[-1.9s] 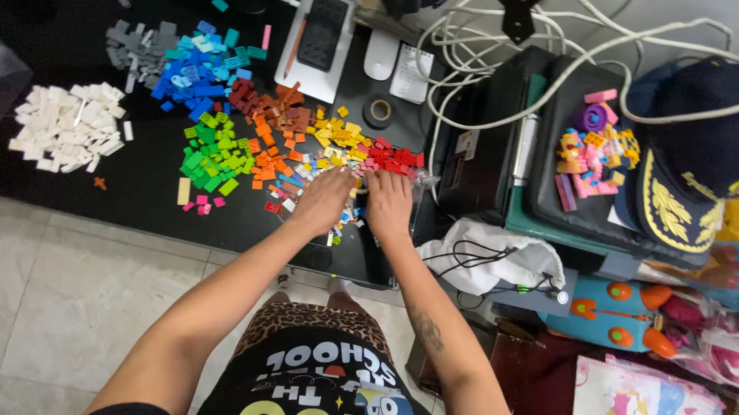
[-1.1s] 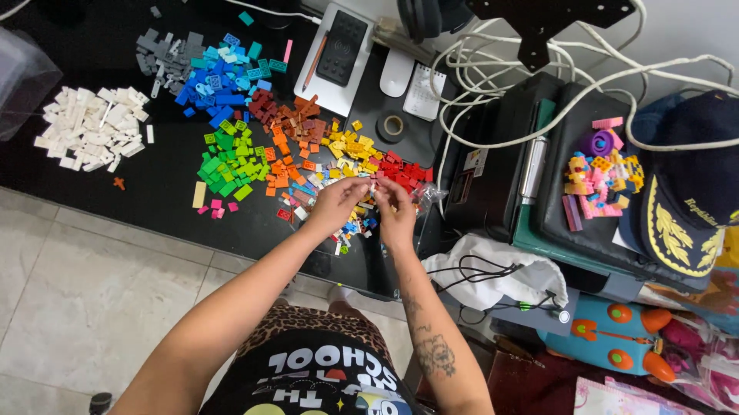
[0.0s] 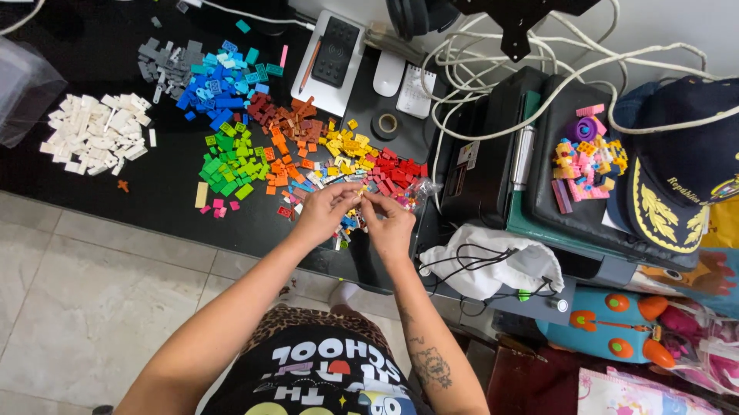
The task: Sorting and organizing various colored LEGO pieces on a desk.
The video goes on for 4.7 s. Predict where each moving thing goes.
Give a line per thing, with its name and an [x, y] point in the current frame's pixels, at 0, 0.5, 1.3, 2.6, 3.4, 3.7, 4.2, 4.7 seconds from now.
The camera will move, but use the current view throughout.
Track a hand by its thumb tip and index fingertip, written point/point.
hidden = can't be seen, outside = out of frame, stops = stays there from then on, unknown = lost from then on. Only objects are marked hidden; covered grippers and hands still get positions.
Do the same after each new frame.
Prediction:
pile of small mixed-color LEGO pieces: [349, 221] [349, 221] [349, 221] [349, 221] [330, 216] [328, 219] [328, 225] [327, 230]
left hand: [354, 197]/[358, 189] [355, 208]/[355, 202] [146, 151]/[140, 155] [290, 139]/[289, 135] [322, 233]/[317, 202] [324, 210]/[318, 184] [322, 207]/[321, 186] [325, 207]/[325, 196]
right hand: [365, 200]/[368, 192] [368, 206]/[370, 200] [342, 219]/[342, 215] [366, 238]/[370, 232] [334, 231]/[338, 205] [336, 223]/[340, 200] [341, 207]/[340, 192] [350, 199]/[342, 192]

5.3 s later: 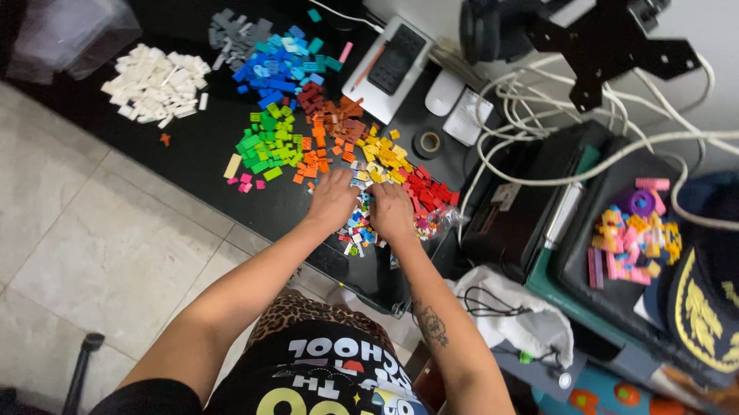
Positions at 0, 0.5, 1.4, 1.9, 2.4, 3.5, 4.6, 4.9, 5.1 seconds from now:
left hand: [354, 200]/[355, 194] [363, 201]/[360, 194] [342, 199]/[333, 197] [343, 211]/[342, 211] [319, 181]/[320, 180] [344, 211]/[356, 205] [338, 191]/[341, 193] [341, 202]/[347, 204] [338, 198]/[344, 202]
right hand: [376, 203]/[371, 191] [367, 201]/[369, 196] [341, 202]/[345, 198] [354, 217]/[350, 206] [383, 233]/[390, 226] [378, 214]/[384, 203] [353, 228]/[356, 220] [353, 213]/[358, 207] [355, 196]/[356, 197]

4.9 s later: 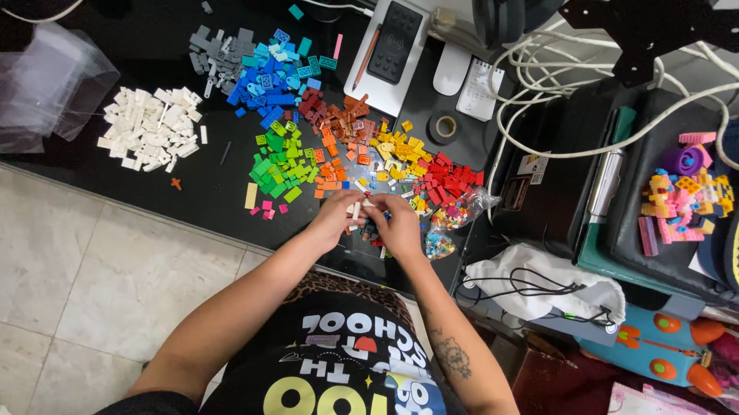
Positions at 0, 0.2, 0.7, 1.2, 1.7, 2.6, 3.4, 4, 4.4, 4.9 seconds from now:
handful of white LEGO bricks: [354, 210] [349, 207] [342, 205] [314, 168] hidden hidden hidden hidden hidden hidden
left hand: [354, 195]/[360, 196] [350, 192]/[357, 195] [344, 191]/[349, 192] [321, 164]/[321, 163] [174, 111]/[172, 100] [353, 239]/[350, 219] [250, 177]/[256, 173] [389, 197]/[387, 194] [376, 184]/[376, 180] [385, 192]/[382, 192]
right hand: [368, 209]/[372, 201] [366, 190]/[368, 190] [357, 199]/[364, 198] [366, 193]/[370, 190] [377, 203]/[386, 198] [365, 221]/[363, 213] [382, 227]/[388, 218] [384, 249]/[386, 242] [424, 238]/[423, 229] [408, 224]/[406, 220]

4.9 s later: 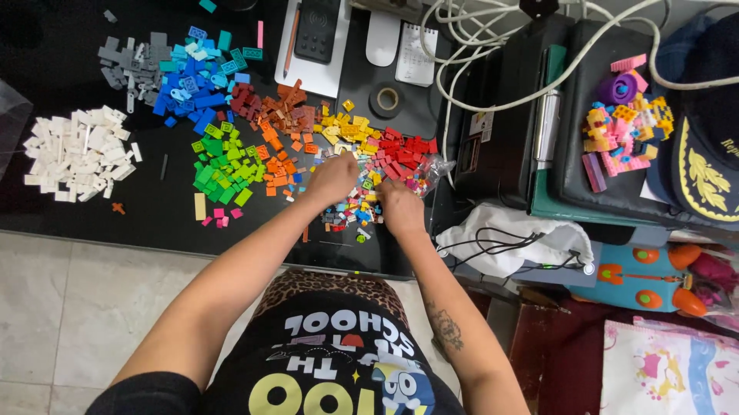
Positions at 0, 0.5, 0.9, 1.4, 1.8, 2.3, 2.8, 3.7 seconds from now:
handful of small white LEGO pieces: hidden hidden [346, 189] [342, 190] [322, 190] hidden hidden hidden
left hand: [354, 167]/[350, 167] [363, 168]/[360, 168] [351, 176]/[352, 182] [342, 172]/[351, 175] [324, 166]/[326, 184] [342, 148]/[344, 143] [340, 169]/[344, 165] [340, 158]/[340, 151]
right hand: [383, 195]/[381, 191] [388, 193]/[391, 191] [349, 191]/[356, 188] [354, 169]/[352, 164] [367, 158]/[368, 154] [371, 164]/[372, 158] [368, 165]/[372, 163] [356, 171]/[363, 169]

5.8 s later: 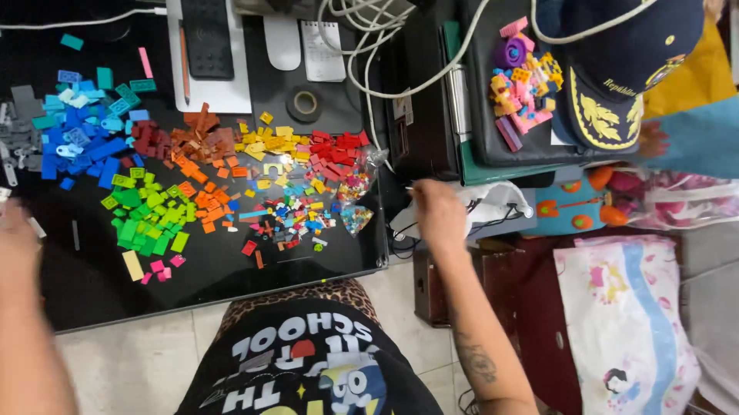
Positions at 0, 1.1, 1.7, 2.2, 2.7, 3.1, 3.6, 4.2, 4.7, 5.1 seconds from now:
pile of small mixed-color LEGO pieces: [294, 213] [311, 206] [319, 214] [304, 218] stops
left hand: [19, 208]/[25, 218] [298, 226]/[299, 200] [319, 220]/[319, 191] [299, 190]/[302, 178] [300, 175]/[298, 175] [284, 174]/[296, 183] [304, 188]/[302, 182] [291, 185]/[301, 190] [266, 181]/[278, 189] [266, 180]/[277, 189]
right hand: [417, 190]/[420, 188] [357, 176]/[350, 168] [330, 191]/[332, 189] [320, 193]/[322, 187] [318, 186]/[321, 182] [316, 183]/[322, 175] [315, 183]/[322, 176] [306, 185]/[308, 182] [308, 178]/[303, 168] [309, 165]/[310, 159]

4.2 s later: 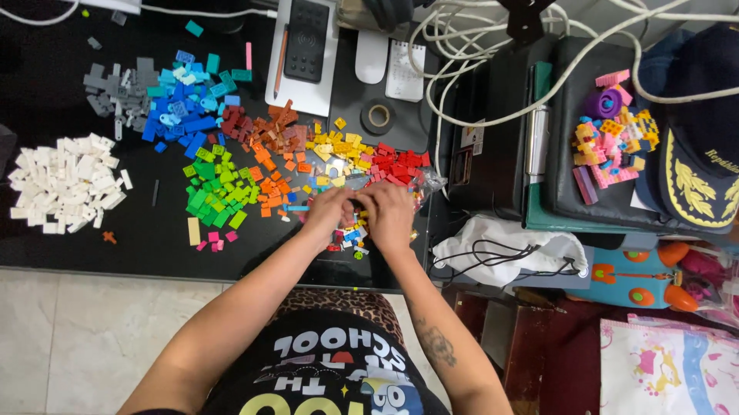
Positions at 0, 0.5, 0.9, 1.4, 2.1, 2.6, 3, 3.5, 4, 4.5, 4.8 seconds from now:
handful of tiny white LEGO pieces: hidden [326, 200] [325, 198] [327, 200] [309, 202] [333, 182] [314, 195] [319, 199] [320, 199] [335, 203] [337, 204]
left hand: [346, 191]/[354, 197] [323, 183]/[333, 193] [324, 182]/[332, 192] [325, 186]/[337, 190] [309, 188]/[319, 195] [331, 168]/[344, 175] [312, 182]/[324, 189] [317, 185]/[329, 192] [319, 185]/[330, 193] [338, 191]/[346, 196] [339, 192]/[349, 194]
right hand: [360, 197]/[363, 193] [363, 189]/[361, 178] [367, 177]/[369, 171] [337, 195]/[336, 190] [348, 189]/[353, 182] [354, 181]/[358, 169] [366, 209]/[366, 203] [370, 205]/[370, 199] [366, 203]/[371, 197] [365, 198]/[370, 196] [371, 203]/[373, 196]

